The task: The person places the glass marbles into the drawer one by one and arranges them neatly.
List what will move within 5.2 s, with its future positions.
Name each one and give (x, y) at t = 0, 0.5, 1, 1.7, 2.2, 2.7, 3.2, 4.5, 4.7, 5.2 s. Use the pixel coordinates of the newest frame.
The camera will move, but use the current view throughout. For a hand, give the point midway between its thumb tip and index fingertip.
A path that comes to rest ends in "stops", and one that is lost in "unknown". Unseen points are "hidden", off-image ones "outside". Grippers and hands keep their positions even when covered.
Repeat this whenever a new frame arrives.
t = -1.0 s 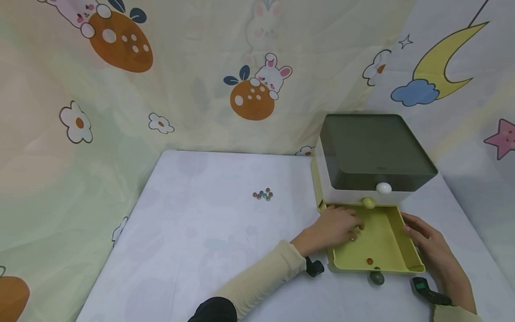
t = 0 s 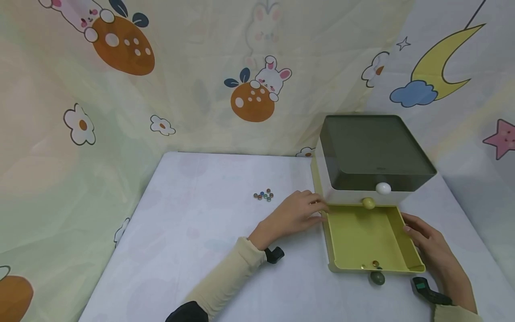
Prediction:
amber glass marble: (255, 195) (255, 195) (255, 195) (255, 195) (255, 195) (255, 194) (258, 193) (314, 209) (323, 214) (347, 225)
left hand: (329, 218) (297, 205) (278, 201) (263, 196) (258, 198) (257, 197) (261, 195) (317, 210) (330, 216) (349, 226)

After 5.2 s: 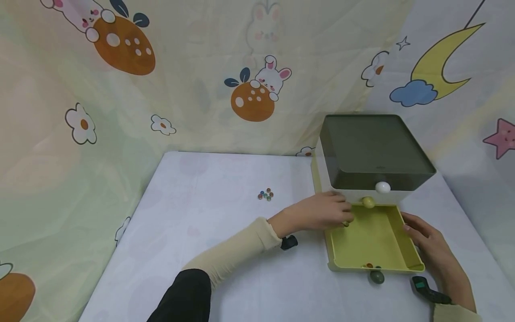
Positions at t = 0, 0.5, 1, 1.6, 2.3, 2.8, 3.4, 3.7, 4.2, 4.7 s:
amber glass marble: (346, 224) (357, 233) (355, 236) (352, 236) (365, 260) stops
left hand: (348, 226) (360, 236) (359, 237) (356, 236) (353, 235) (349, 234) (331, 224) (321, 221) (305, 211) (291, 199)

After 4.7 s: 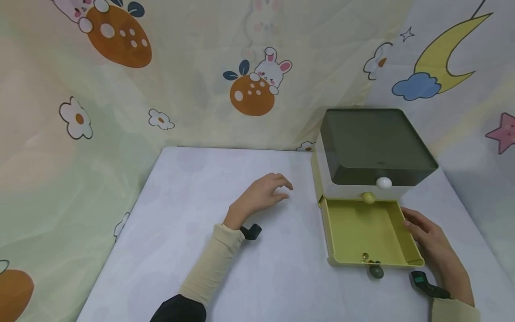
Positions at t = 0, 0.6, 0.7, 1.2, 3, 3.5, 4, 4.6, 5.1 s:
reddish-brown glass marble: hidden hidden hidden (260, 190) (268, 187) (289, 190) (309, 191) (337, 203) (350, 215)
left hand: (291, 194) (272, 188) (269, 188) (264, 190) (270, 189) (292, 192) (312, 194) (340, 206) (353, 216)

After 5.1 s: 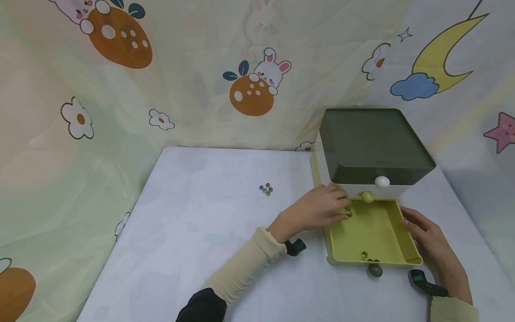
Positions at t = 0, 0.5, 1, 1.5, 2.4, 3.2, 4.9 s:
reddish-brown glass marble: (348, 214) (356, 221) (359, 227) (358, 231) (355, 238) (360, 255) (360, 255)
left hand: (352, 215) (359, 223) (362, 228) (360, 233) (359, 235) (348, 230) (292, 196)

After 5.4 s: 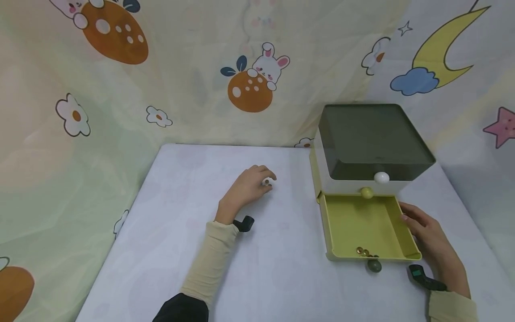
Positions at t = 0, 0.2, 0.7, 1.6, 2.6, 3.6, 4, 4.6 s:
blue glass marble: (260, 184) (260, 184) (260, 184) (260, 183) (274, 178) (314, 193) (338, 203) (357, 213)
left hand: (275, 185) (269, 185) (263, 186) (263, 185) (275, 180) (318, 195) (342, 206) (363, 216)

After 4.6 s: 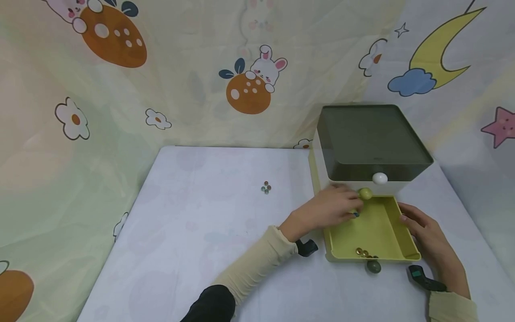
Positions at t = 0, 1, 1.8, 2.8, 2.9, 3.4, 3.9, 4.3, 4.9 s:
blue glass marble: (356, 214) (358, 225) (354, 227) (362, 247) stops
left hand: (361, 216) (361, 227) (358, 230) (346, 222) (342, 220) (324, 211) (301, 196) (284, 184) (274, 182)

